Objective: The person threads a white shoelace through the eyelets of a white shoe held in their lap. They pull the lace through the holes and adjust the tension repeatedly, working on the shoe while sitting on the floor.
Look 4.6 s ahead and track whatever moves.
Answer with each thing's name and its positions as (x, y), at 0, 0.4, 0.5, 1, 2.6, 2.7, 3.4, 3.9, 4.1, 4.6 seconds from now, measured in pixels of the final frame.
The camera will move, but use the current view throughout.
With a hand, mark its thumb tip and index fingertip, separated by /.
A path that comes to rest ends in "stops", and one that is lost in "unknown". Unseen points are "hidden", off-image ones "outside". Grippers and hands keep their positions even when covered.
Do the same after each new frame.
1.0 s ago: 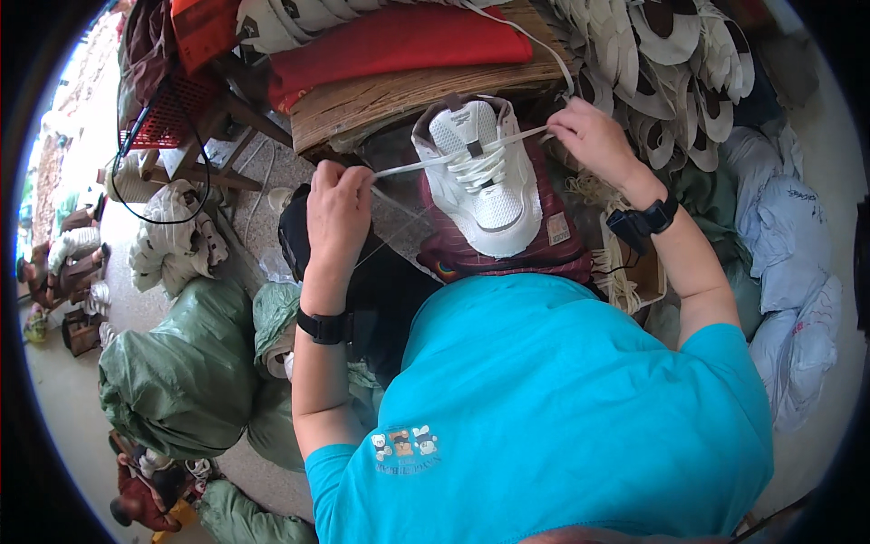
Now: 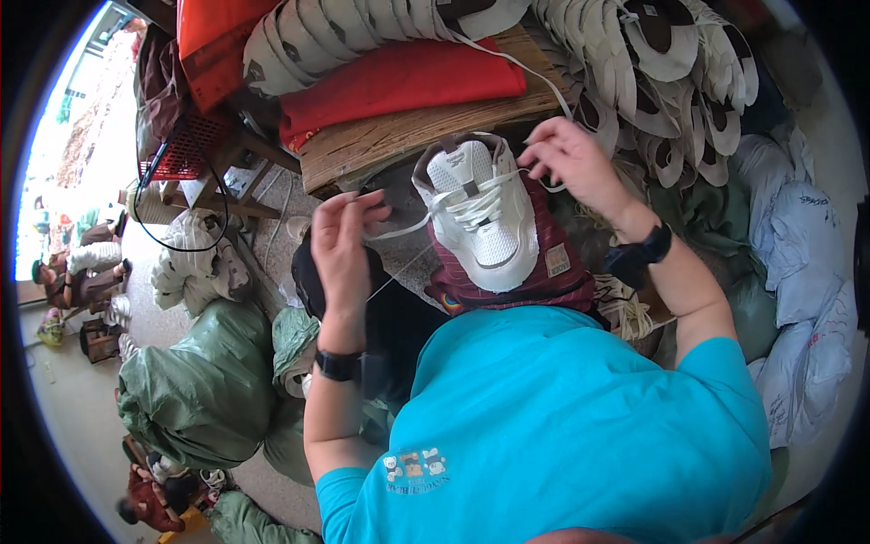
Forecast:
left hand: (352, 201)/(355, 193) (431, 204)/(432, 209) (435, 205)/(434, 212) (433, 208)/(426, 205) (460, 179)/(464, 168) (464, 179)/(468, 167) (335, 187)/(346, 192) (371, 201)/(374, 204) (411, 204)/(412, 208) (434, 199)/(422, 200)
right hand: (537, 144)/(532, 137) (515, 173)/(518, 164) (511, 178)/(509, 166) (511, 172)/(497, 158) (431, 170)/(431, 187) (430, 161)/(430, 175) (544, 83)/(531, 72) (516, 160)/(520, 159) (509, 164)/(512, 158) (508, 163)/(498, 148)

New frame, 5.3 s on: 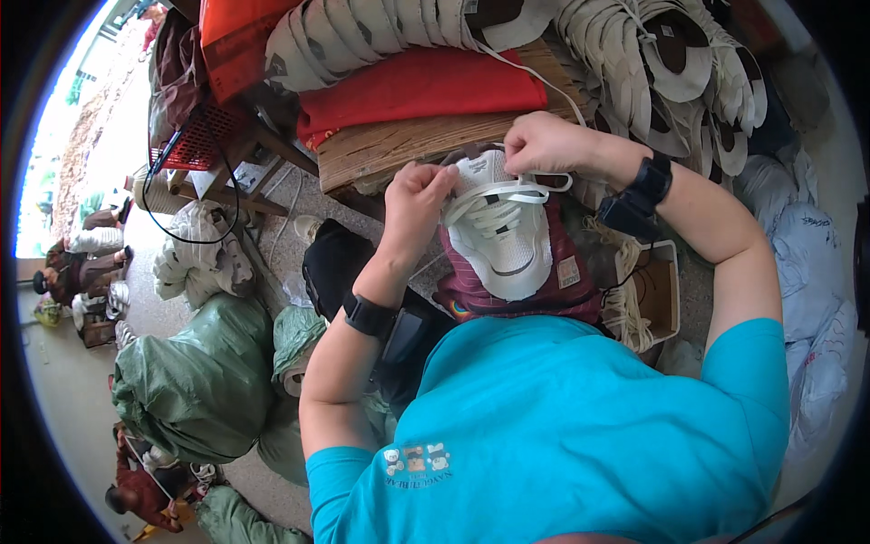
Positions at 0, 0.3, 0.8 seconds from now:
left hand: (454, 175)/(456, 186) (361, 176)/(373, 168) (329, 344)/(343, 346)
right hand: (504, 171)/(513, 168) (482, 121)/(483, 125) (512, 145)/(511, 146)

